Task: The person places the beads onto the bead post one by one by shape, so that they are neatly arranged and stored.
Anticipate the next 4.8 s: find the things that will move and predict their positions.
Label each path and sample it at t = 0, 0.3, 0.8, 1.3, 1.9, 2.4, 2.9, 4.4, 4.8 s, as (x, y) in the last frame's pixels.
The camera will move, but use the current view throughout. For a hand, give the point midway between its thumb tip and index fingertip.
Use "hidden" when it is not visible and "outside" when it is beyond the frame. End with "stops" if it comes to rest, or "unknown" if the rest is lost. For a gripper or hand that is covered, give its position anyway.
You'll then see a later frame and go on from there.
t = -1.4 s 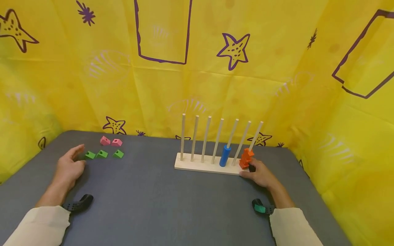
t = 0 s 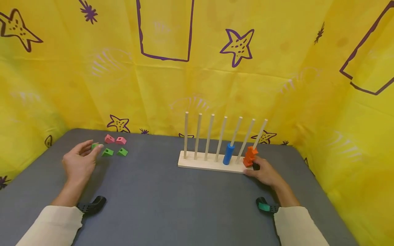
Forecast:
green triangular bead: (95, 146) (112, 138) (136, 118) (170, 105) (205, 105) (211, 109) (212, 115) (208, 143) (207, 149)
left hand: (91, 143) (109, 136) (133, 117) (168, 104) (206, 102) (212, 107) (216, 113) (207, 141) (205, 148)

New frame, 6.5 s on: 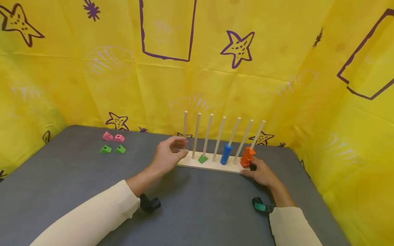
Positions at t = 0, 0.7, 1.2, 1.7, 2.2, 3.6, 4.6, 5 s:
green triangular bead: (106, 149) (106, 149) (106, 149) (106, 149) (107, 152) (131, 128) (184, 109) (203, 109)
left hand: (184, 146) (133, 129) (102, 131) (95, 141) (100, 149) (126, 125) (179, 106) (199, 106)

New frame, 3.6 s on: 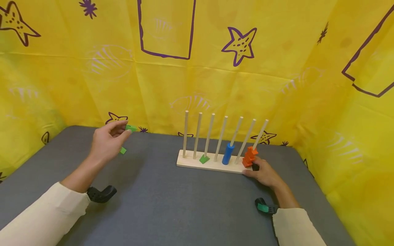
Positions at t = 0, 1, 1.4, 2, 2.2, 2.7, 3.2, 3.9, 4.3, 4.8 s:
green triangular bead: (130, 128) (185, 109) (204, 108) (214, 112) (212, 115) (211, 126) (208, 139) (206, 152) (206, 155) (205, 156)
left hand: (125, 126) (179, 106) (200, 105) (213, 110) (212, 112) (207, 118) (206, 133) (202, 148) (201, 149) (187, 147)

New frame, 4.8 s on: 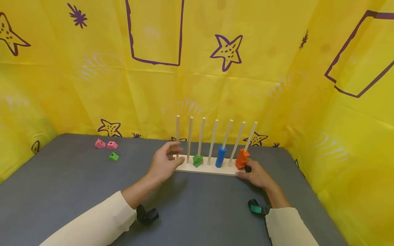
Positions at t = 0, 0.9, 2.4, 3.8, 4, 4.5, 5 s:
green triangular bead: (114, 157) (114, 157) (113, 151) (195, 109) (201, 109) (206, 114) (204, 116)
left hand: (179, 151) (112, 140) (107, 151) (192, 108) (199, 108) (205, 111) (204, 113)

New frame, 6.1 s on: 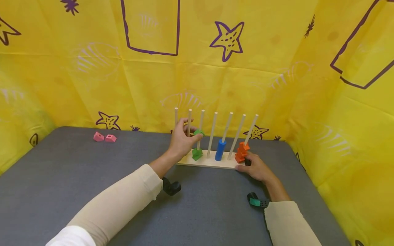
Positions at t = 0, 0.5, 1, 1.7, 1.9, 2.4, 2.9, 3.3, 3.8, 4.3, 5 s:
green triangular bead: (199, 133) (198, 144) (198, 147) stops
pink bead with hole: (110, 138) (110, 138) (110, 138) (110, 138) (110, 138) (112, 138) (114, 138) (117, 141) (132, 125) (148, 107) (170, 100)
left hand: (196, 127) (195, 139) (192, 143) (159, 144) (147, 139) (111, 131) (107, 137) (113, 142) (130, 123) (146, 106) (168, 100)

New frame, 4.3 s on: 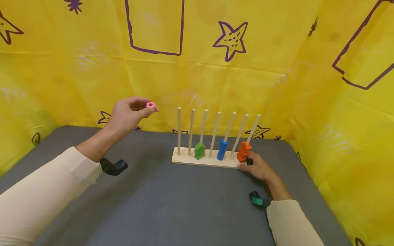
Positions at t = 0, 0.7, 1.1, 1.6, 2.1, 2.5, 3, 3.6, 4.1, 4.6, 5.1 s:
pink bead with hole: (152, 107) (174, 100) (180, 104) (180, 112) (179, 127) (179, 137) (179, 145) (179, 152) stops
left hand: (150, 106) (172, 100) (179, 104) (179, 113) (178, 127) (178, 138) (177, 146) (175, 153) (155, 143) (112, 130) (90, 131)

